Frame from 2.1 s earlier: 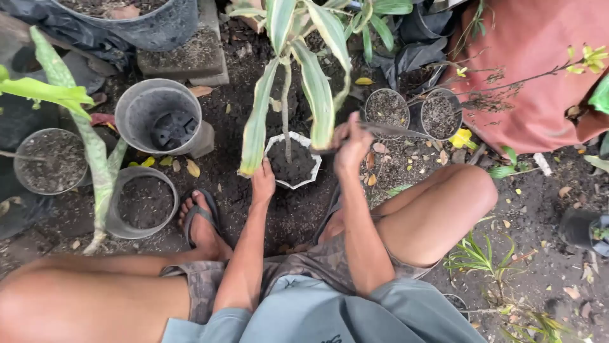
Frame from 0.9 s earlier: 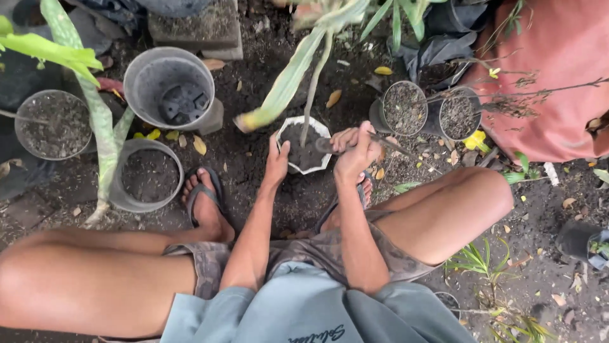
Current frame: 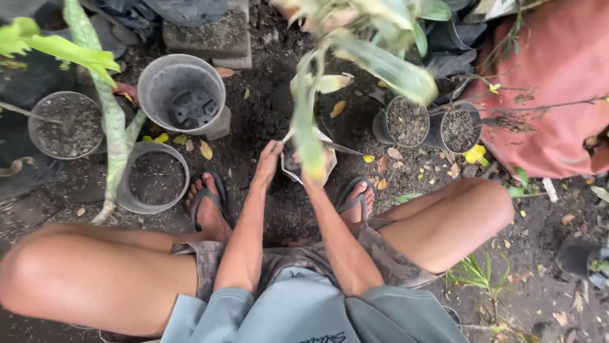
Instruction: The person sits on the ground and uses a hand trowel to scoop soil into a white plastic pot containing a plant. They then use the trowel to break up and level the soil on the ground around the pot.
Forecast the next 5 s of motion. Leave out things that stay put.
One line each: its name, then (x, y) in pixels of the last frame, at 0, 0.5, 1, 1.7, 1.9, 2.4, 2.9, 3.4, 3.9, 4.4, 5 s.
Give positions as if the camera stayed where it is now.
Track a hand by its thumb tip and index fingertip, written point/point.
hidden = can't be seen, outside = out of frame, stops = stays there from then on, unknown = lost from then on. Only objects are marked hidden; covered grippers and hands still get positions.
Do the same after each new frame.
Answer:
metal hand trowel: (337, 148) (363, 153) (330, 153) (353, 143) (378, 132) (359, 141) (345, 140) (396, 130) (384, 124) (360, 131) (372, 130)
left hand: (283, 145)/(286, 147) (282, 144)/(283, 145) (281, 139)/(275, 137) (281, 143)/(277, 139) (279, 146)/(277, 142) (280, 143)/(276, 139) (281, 144)/(282, 140) (282, 142)/(277, 140) (281, 142)/(285, 145) (284, 144)/(288, 141) (286, 140)/(286, 138)
right hand: (330, 145)/(313, 154) (350, 130)/(328, 156) (313, 138)/(309, 157) (343, 130)/(331, 143) (367, 116)/(354, 139) (362, 125)/(341, 147) (330, 136)/(316, 158) (388, 115)/(366, 132) (390, 107)/(366, 125) (355, 116)/(345, 129) (363, 109)/(346, 121)

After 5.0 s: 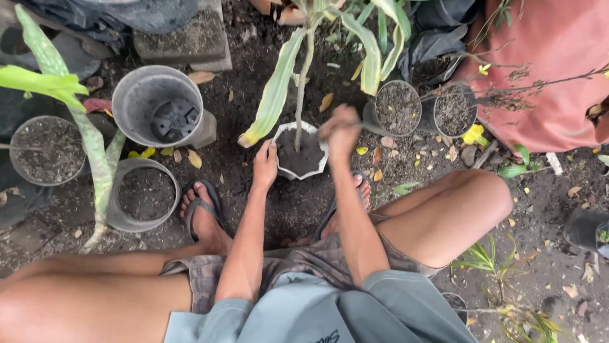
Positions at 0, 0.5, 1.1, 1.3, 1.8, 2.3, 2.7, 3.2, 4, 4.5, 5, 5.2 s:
metal hand trowel: (357, 127) (343, 127) (331, 139) (352, 146) (310, 148) (347, 133) (343, 145) (323, 144) (323, 132) (339, 135) (367, 149) (336, 151)
left hand: (274, 144)/(275, 141) (274, 147)/(275, 145) (277, 155)/(276, 150) (268, 145)/(270, 144) (255, 142)/(274, 144) (254, 143)/(274, 145) (266, 142)/(276, 146) (278, 152)/(277, 149) (277, 155)/(275, 152) (278, 154)/(277, 150) (301, 163)/(276, 155) (304, 170)/(277, 153)
right hand: (346, 106)/(330, 120) (329, 114)/(324, 130) (331, 129)/(316, 153) (352, 125)/(328, 148) (297, 131)/(287, 152) (327, 116)/(310, 142) (327, 125)/(314, 148) (306, 132)/(304, 154) (304, 122)/(299, 145) (322, 117)/(311, 140) (365, 133)/(352, 148) (338, 135)/(331, 147)

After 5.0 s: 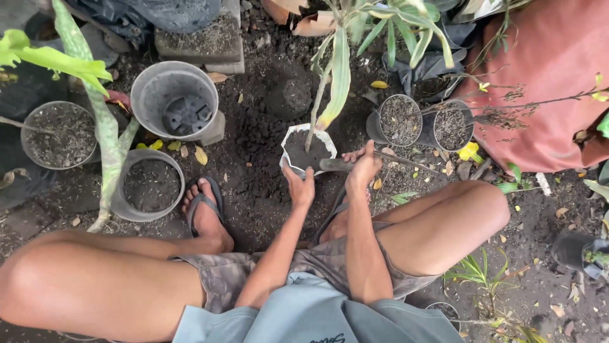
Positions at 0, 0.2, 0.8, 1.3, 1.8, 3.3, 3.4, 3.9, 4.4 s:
metal hand trowel: (374, 157) (344, 157) (436, 118) (358, 127) (351, 132) (351, 123) (363, 107) (383, 100) (373, 128)
left hand: (308, 167)/(284, 157) (310, 173)/(285, 155) (284, 159)/(285, 146) (291, 155)/(283, 139) (285, 132)/(287, 131) (273, 136)/(278, 140) (271, 136)/(277, 139) (276, 135)/(278, 141) (294, 141)/(286, 141)
right hand: (374, 142)/(360, 155) (347, 142)/(339, 153) (442, 100)/(405, 119) (347, 113)/(331, 133) (341, 119)/(323, 138) (336, 111)/(322, 133) (351, 99)/(331, 124) (374, 85)/(353, 105) (379, 109)/(357, 126)

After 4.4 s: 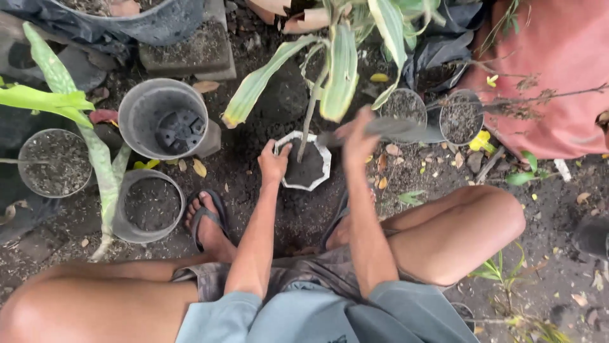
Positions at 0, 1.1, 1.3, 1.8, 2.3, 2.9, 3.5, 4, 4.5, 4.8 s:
white faceted pot with variegated plant: (303, 161) (300, 163) (300, 174) (304, 157) (304, 157) (304, 155) (307, 161) (305, 164) (304, 161) (300, 161)
metal hand trowel: (366, 130) (343, 136) (397, 130) (393, 122) (372, 132) (349, 141) (371, 151) (328, 158) (335, 156) (329, 159)
left hand: (289, 144)/(281, 145) (295, 151)/(281, 146) (269, 160)/(273, 163) (318, 208)/(319, 215) (369, 214)/(362, 218) (301, 127)/(295, 126) (280, 149)/(280, 148) (286, 156)/(290, 149) (286, 154)/(287, 149) (284, 153)/(284, 149)
right hand: (371, 109)/(349, 128) (320, 143)/(328, 137) (359, 127)/(372, 123) (363, 131)/(372, 126) (345, 140)/(356, 134) (325, 153)/(333, 147) (336, 154)/(339, 148) (302, 161)/(309, 154) (305, 158)/(312, 151) (299, 155)/(303, 184)

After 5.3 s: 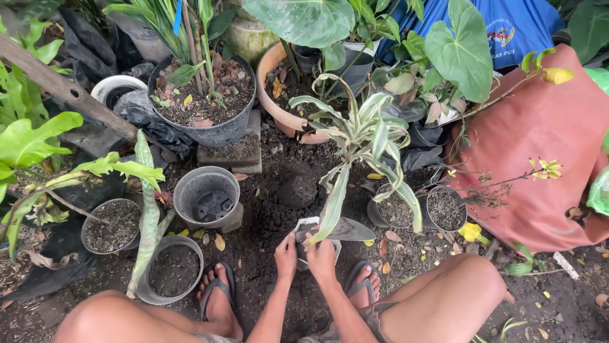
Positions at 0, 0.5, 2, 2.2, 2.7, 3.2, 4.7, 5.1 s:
metal hand trowel: (334, 231) (327, 233) (331, 226) (345, 243) (341, 243) (331, 284) (342, 272) (347, 265)
left hand: (293, 234)/(295, 233) (293, 235)/(293, 233) (295, 233)/(293, 229) (295, 233)/(296, 231) (297, 235)/(298, 233) (291, 223)/(299, 222) (307, 227)/(312, 227) (315, 231)/(314, 229)
right hand: (305, 232)/(304, 251) (312, 239)/(310, 232) (313, 233)/(311, 231) (326, 224)/(321, 224) (320, 236)/(315, 241) (322, 289)/(323, 295) (329, 263)/(344, 289) (337, 257)/(346, 277)

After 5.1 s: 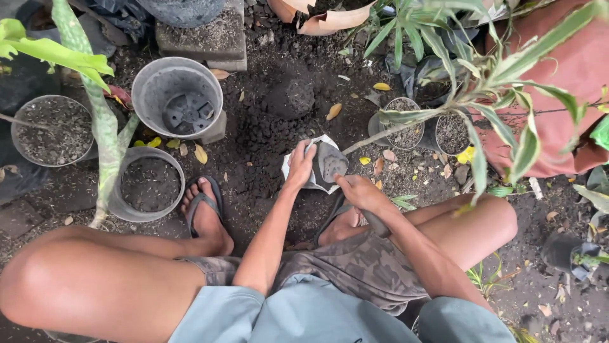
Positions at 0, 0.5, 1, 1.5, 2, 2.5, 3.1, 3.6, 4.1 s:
metal hand trowel: (348, 187) (345, 184) (349, 189) (350, 206) (341, 185) (349, 207) (345, 186) (356, 200) (352, 185)
right hand: (339, 178)/(345, 198) (336, 173)/(345, 193) (336, 177)/(348, 194) (335, 195)/(352, 221) (332, 171)/(340, 192) (336, 197)/(349, 222) (333, 170)/(339, 188) (343, 188)/(355, 210) (335, 174)/(349, 194)

